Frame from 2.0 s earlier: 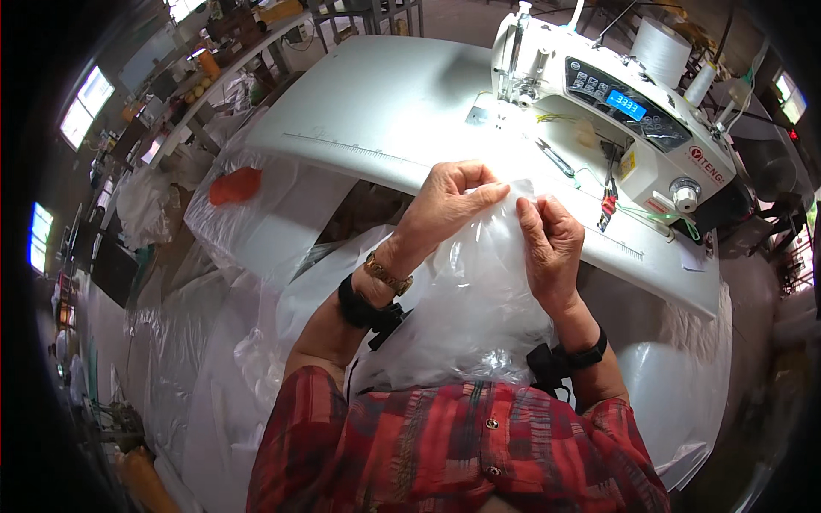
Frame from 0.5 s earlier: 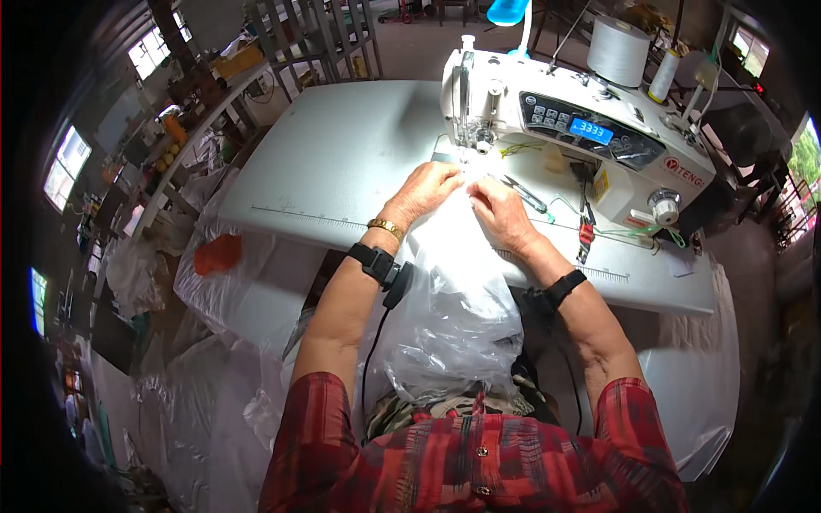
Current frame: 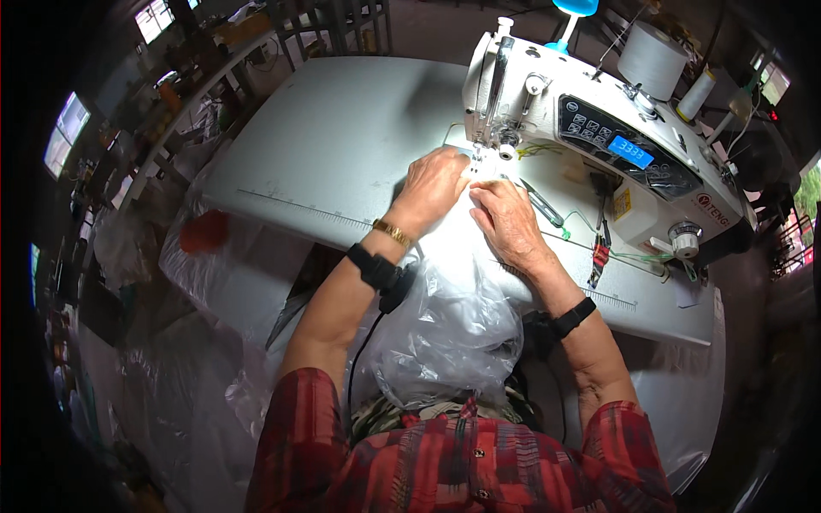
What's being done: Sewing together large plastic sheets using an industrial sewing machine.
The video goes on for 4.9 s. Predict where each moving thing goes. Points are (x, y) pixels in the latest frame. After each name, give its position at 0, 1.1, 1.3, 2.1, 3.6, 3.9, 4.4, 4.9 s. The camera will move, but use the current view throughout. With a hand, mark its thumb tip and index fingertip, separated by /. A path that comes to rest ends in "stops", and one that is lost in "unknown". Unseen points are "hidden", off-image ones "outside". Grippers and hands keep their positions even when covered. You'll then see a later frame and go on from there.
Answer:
clear plastic sheet: (449, 308) (440, 294) (440, 286) (422, 287) (335, 287) (305, 264) (235, 303) (259, 338)
large white woven plastic sheet: (398, 301) (393, 271) (390, 262) (330, 307) (244, 201) (250, 230) (279, 242) (273, 261)
left hand: (471, 182)/(464, 173) (465, 213)/(470, 183) (466, 206)/(473, 178) (385, 367)/(355, 310) (128, 223)/(118, 184) (245, 320)/(246, 276) (239, 377)/(238, 368) (242, 428)/(240, 416)
right hand: (476, 212)/(475, 198) (468, 203)/(474, 184) (471, 200)/(475, 182) (518, 257)/(520, 239) (411, 376)/(392, 354) (375, 381)/(365, 348) (357, 371)/(355, 366) (368, 373)/(373, 369)

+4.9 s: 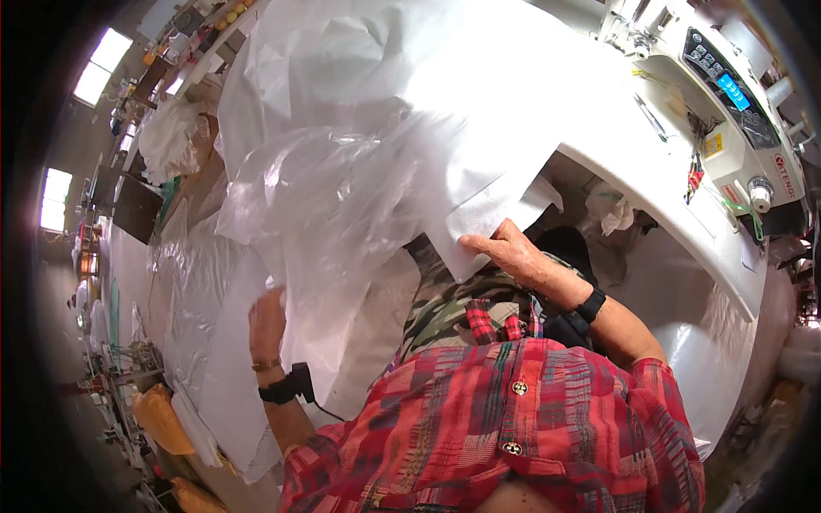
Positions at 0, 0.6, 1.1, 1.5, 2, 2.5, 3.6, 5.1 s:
clear plastic sheet: (327, 205) (344, 208) (353, 229) (366, 218) (369, 216) (360, 224) (330, 92) (437, 133)
large white woven plastic sheet: (391, 96) (427, 113) (429, 126) (429, 126) (429, 126) (431, 129) (395, 60) (455, 43)
left hand: (285, 303)/(286, 289) (508, 218)/(502, 211) (506, 236)/(514, 221) (504, 235)/(509, 235) (483, 220)/(486, 227) (502, 237)/(500, 233) (475, 160)/(463, 158) (524, 191)/(517, 195)
right hand: (462, 239)/(462, 240) (519, 286)/(506, 284) (561, 240)/(570, 244) (500, 252)/(493, 261) (516, 245)/(520, 255) (519, 263)/(519, 256) (354, 176)/(342, 163) (576, 103)/(586, 95)

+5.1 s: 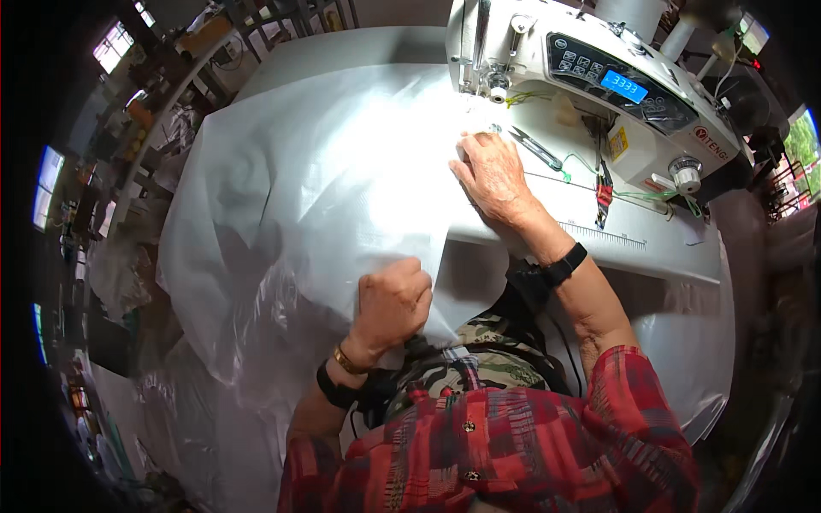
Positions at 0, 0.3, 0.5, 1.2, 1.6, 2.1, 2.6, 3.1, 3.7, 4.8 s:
clear plastic sheet: (327, 256) (345, 221) (345, 210) (356, 244) (343, 263) (335, 322) (340, 324) (336, 328) (309, 358) (267, 296)
large white woven plastic sheet: (295, 186) (296, 168) (289, 167) (264, 225) (258, 290) (258, 290) (258, 290) (258, 290) (313, 269) (304, 180)
left hand: (422, 289)/(417, 296) (443, 201)/(434, 210) (444, 158)/(434, 166) (401, 313)/(396, 299) (401, 324)/(393, 320) (390, 422)/(386, 405) (384, 414)/(384, 404) (383, 373)/(386, 371) (415, 393)/(414, 390) (259, 335)/(253, 333)
right hand: (454, 166)/(463, 152) (456, 167)/(463, 149) (456, 164)/(460, 144) (524, 251)/(519, 221) (420, 282)/(414, 273) (414, 354)/(398, 346) (414, 358)/(411, 363) (511, 276)/(524, 265) (467, 382)/(468, 378) (288, 334)/(272, 298)

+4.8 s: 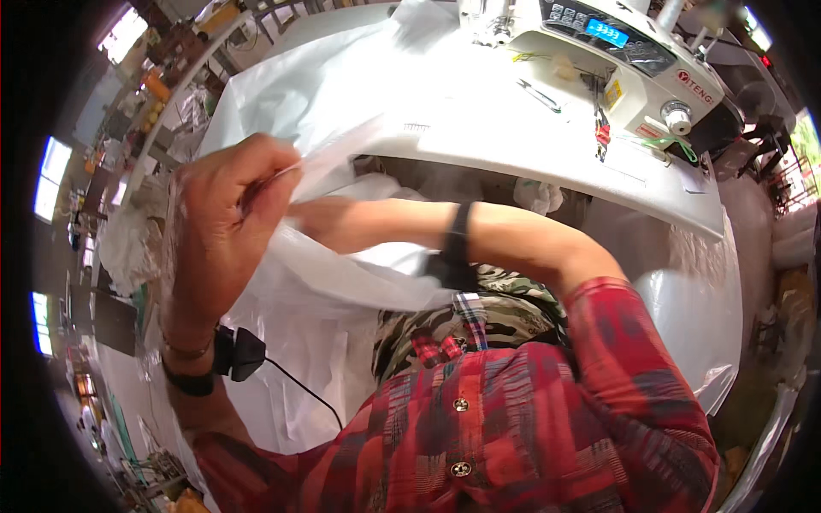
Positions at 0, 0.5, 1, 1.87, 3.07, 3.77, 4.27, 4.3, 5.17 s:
clear plastic sheet: (308, 147) (291, 248) (302, 253) (320, 243) (354, 148) (346, 180) (337, 176) (338, 176) (339, 211)
large white woven plastic sheet: (327, 128) (316, 157) (299, 168) (308, 175) (325, 106) (296, 137) (304, 141) (306, 141) (309, 179)
left hand: (292, 184)/(286, 185) (396, 307)/(393, 307) (411, 310)/(411, 299) (407, 314)/(411, 283) (447, 146)/(447, 152) (374, 125)/(374, 105) (399, 219)/(383, 200) (397, 218)/(384, 201) (432, 265)/(431, 260)
right hand: (305, 253)/(292, 222) (448, 281)/(447, 272) (411, 142)/(386, 142) (466, 121)/(456, 120) (463, 108)/(460, 84) (477, 97)/(470, 69) (433, 232)/(435, 220) (424, 238)/(424, 228) (432, 299)/(442, 303)

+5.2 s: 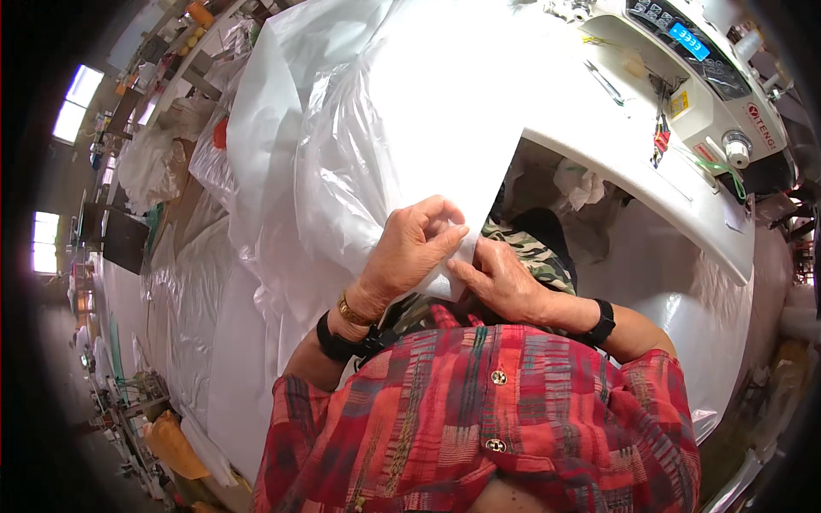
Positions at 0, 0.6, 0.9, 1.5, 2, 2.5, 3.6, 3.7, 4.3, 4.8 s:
clear plastic sheet: (372, 154) (373, 159) (377, 109) (402, 146) (405, 123) (432, 98) (407, 71) (404, 64) (391, 77) (415, 119)
large white woven plastic sheet: (346, 115) (353, 107) (355, 67) (332, 102) (347, 81) (370, 56) (364, 67) (364, 66) (343, 104) (377, 107)
left hand: (461, 229)/(460, 224) (430, 225)/(420, 231) (406, 216)/(411, 207) (444, 253)/(449, 242) (442, 248)/(456, 224) (476, 199)/(472, 206) (511, 57)/(513, 60) (505, 55)/(506, 58) (508, 54)/(507, 50) (479, 260)/(492, 247)
right hand: (453, 265)/(461, 271) (440, 292)/(447, 272) (391, 158)/(391, 139) (528, 104)/(520, 95) (520, 84)/(519, 69) (524, 75)/(533, 68) (525, 74)/(520, 63) (519, 76)/(516, 63) (516, 106)/(515, 76) (560, 147)/(547, 136)

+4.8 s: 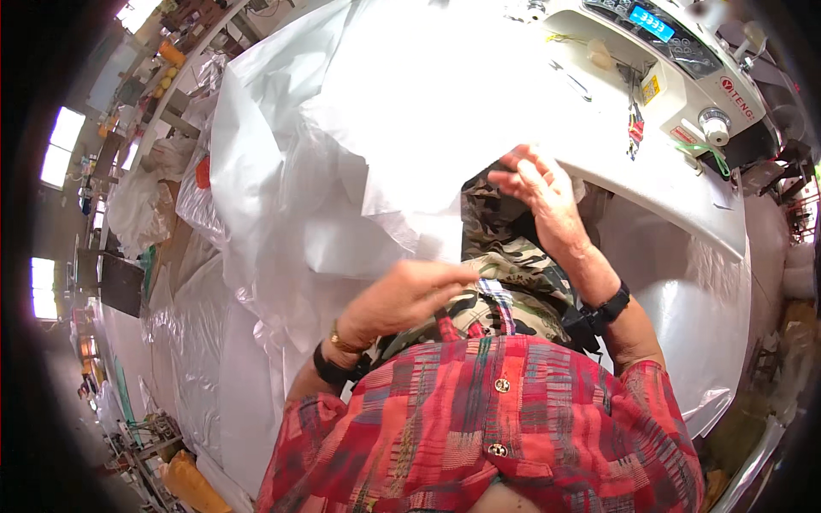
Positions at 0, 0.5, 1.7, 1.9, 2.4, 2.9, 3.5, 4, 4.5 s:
clear plastic sheet: (372, 147) (372, 157) (355, 50) (350, 47) (346, 37) (324, 40) (318, 49) stops
large white woven plastic sheet: (333, 141) (376, 100) (360, 92) (346, 101) (346, 81) (337, 95) (326, 104) (338, 101) (347, 88)
left hand: (453, 282)/(466, 267) (398, 218)/(379, 207) (430, 88)/(434, 80) (429, 83)/(437, 72) (418, 71)/(431, 64) (393, 66)/(406, 59) (373, 165)/(367, 162) (378, 179)/(374, 160) (416, 154)/(409, 152)
right hand: (525, 154)/(512, 144) (539, 112)/(539, 106) (516, 157)/(526, 175) (508, 107)/(519, 106) (460, 82)/(461, 91) (432, 125)/(438, 124) (469, 109)/(469, 105) (478, 109)/(477, 105) (482, 107)/(470, 81)

